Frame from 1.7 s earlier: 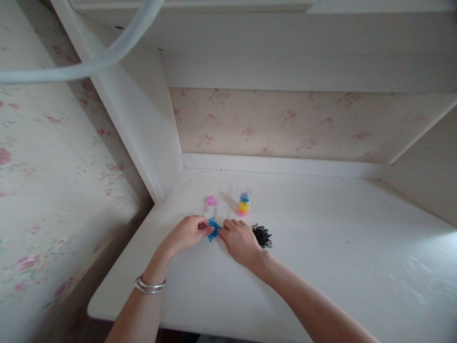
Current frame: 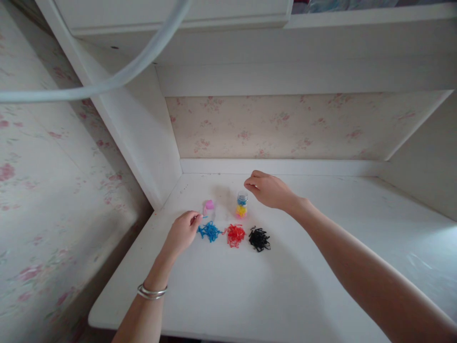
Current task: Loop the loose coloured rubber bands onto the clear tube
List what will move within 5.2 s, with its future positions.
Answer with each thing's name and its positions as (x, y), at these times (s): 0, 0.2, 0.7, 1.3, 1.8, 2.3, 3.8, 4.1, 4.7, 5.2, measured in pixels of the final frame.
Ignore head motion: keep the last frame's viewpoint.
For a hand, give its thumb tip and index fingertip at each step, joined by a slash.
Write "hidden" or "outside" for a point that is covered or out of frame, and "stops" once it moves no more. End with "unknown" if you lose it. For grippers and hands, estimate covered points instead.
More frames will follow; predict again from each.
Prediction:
blue rubber band: (203, 216) (207, 212) (244, 194) hidden hidden hidden hidden hidden hidden hidden
blue rubber band: hidden hidden hidden hidden hidden (218, 230) (228, 203) (243, 186) (243, 193) hidden
left hand: (202, 216)/(202, 220) (205, 210)/(206, 213) (241, 190)/(242, 191) (236, 191)/(237, 196) (210, 213)/(211, 219) (196, 227)/(197, 226) (201, 226)/(198, 232) (202, 232)/(200, 234) (198, 231)/(197, 230) (196, 227)/(197, 230)
right hand: (251, 186)/(249, 191) (265, 196)/(259, 200) (289, 234)/(282, 236) (288, 235)/(281, 237) (253, 242)/(247, 243) (221, 232)/(223, 234) (235, 206)/(231, 208) (248, 188)/(246, 190) (247, 189)/(245, 192) (276, 212)/(272, 215)

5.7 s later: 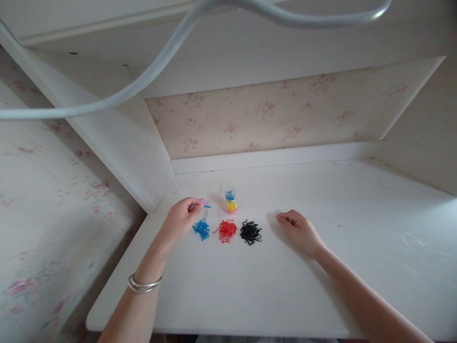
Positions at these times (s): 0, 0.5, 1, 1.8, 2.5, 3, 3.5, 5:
blue rubber band: (206, 207) (228, 190) hidden hidden hidden hidden hidden hidden
blue rubber band: hidden hidden hidden hidden (200, 230) (230, 186) (226, 189) hidden
left hand: (202, 205)/(201, 206) (223, 188)/(224, 189) (218, 190)/(221, 191) (183, 225)/(183, 223) (184, 229)/(187, 233) (183, 222)/(184, 226) (183, 221)/(183, 225) (218, 188)/(220, 191)
right hand: (281, 216)/(277, 220) (283, 219)/(278, 223) (281, 220)/(277, 223) (208, 248)/(211, 249) (206, 232)/(208, 238) (233, 188)/(231, 189) (229, 187)/(228, 191) (275, 224)/(270, 227)

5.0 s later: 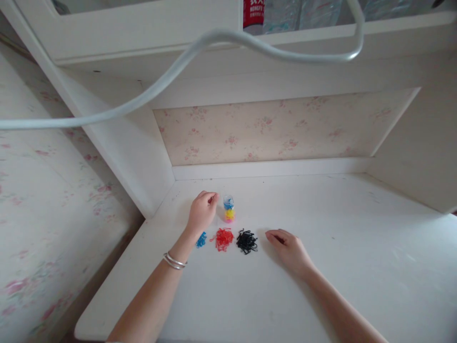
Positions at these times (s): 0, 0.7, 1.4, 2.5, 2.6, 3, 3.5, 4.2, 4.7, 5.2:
left hand: (217, 196)/(219, 199) (189, 219)/(190, 228) (188, 221)/(190, 230) (191, 236)/(190, 239) (191, 235)/(190, 239) (196, 237)/(193, 238) (194, 231)/(194, 237) (198, 221)/(197, 226) (229, 193)/(228, 192) (213, 199)/(214, 197)
right hand: (270, 233)/(265, 236) (206, 239)/(207, 242) (202, 230)/(204, 234) (233, 197)/(230, 199) (232, 197)/(231, 197) (258, 226)/(256, 228) (275, 236)/(271, 237) stops

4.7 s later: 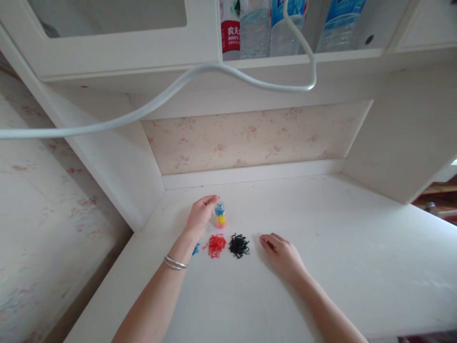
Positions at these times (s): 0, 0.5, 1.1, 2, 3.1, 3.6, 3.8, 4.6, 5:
blue rubber band: hidden hidden hidden (184, 246) (197, 218) (219, 201) hidden hidden hidden
left hand: (219, 198)/(219, 197) (204, 205)/(205, 203) (179, 234)/(181, 240) (182, 250)/(185, 249) (194, 217)/(197, 218) (215, 199)/(217, 201) (214, 199)/(217, 200) (174, 232)/(178, 231) (175, 242)/(180, 239)
right hand: (265, 240)/(260, 242) (265, 238)/(260, 241) (199, 256)/(201, 256) (216, 214)/(215, 220) (259, 229)/(258, 237) (262, 234)/(257, 240) (262, 233)/(257, 240) (190, 261)/(195, 260) (191, 251)/(189, 255)

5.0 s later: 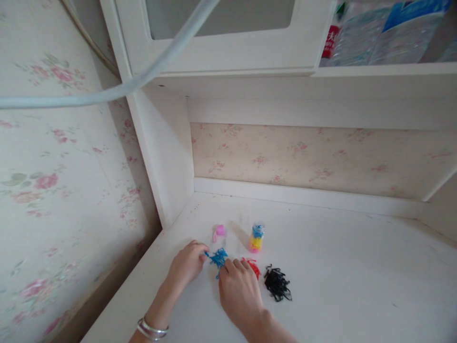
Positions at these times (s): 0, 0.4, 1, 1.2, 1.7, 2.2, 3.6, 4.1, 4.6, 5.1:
blue rubber band: hidden hidden (241, 275) (242, 269) (264, 222) hidden hidden hidden hidden hidden
blue rubber band: hidden hidden (215, 250) (215, 250) (214, 249) (214, 249) (236, 239) (265, 225) hidden hidden
small clump of blue rubber bands: hidden hidden (243, 283) (245, 282) (243, 282) (243, 282) (246, 307) (252, 310) (255, 307) (250, 264)
left hand: (205, 256)/(210, 253) (206, 252)/(208, 254) (212, 250)/(214, 248) (212, 249)/(214, 249) (210, 249)/(215, 246) (211, 248)/(215, 247) (233, 239)/(233, 237) (262, 223)/(265, 223) (256, 225)/(257, 225) (256, 269)/(258, 266)
right hand: (225, 275)/(221, 278) (226, 279)/(223, 282) (250, 279)/(243, 281) (252, 273)/(246, 277) (271, 223)/(265, 224) (260, 247)/(254, 247) (255, 316)/(244, 315) (261, 320)/(249, 317) (263, 313)/(251, 313) (258, 266)/(251, 268)

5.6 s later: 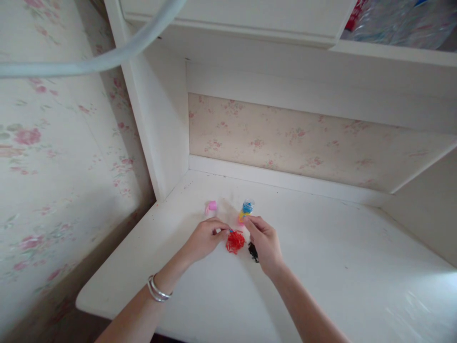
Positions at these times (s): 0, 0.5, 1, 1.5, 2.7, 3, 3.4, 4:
left hand: (229, 231)/(233, 233) (227, 230)/(229, 230) (227, 230)/(231, 229) (228, 227)/(230, 227) (232, 199)/(231, 200) (214, 210)/(214, 214) (209, 214)/(209, 218) (202, 229)/(205, 226)

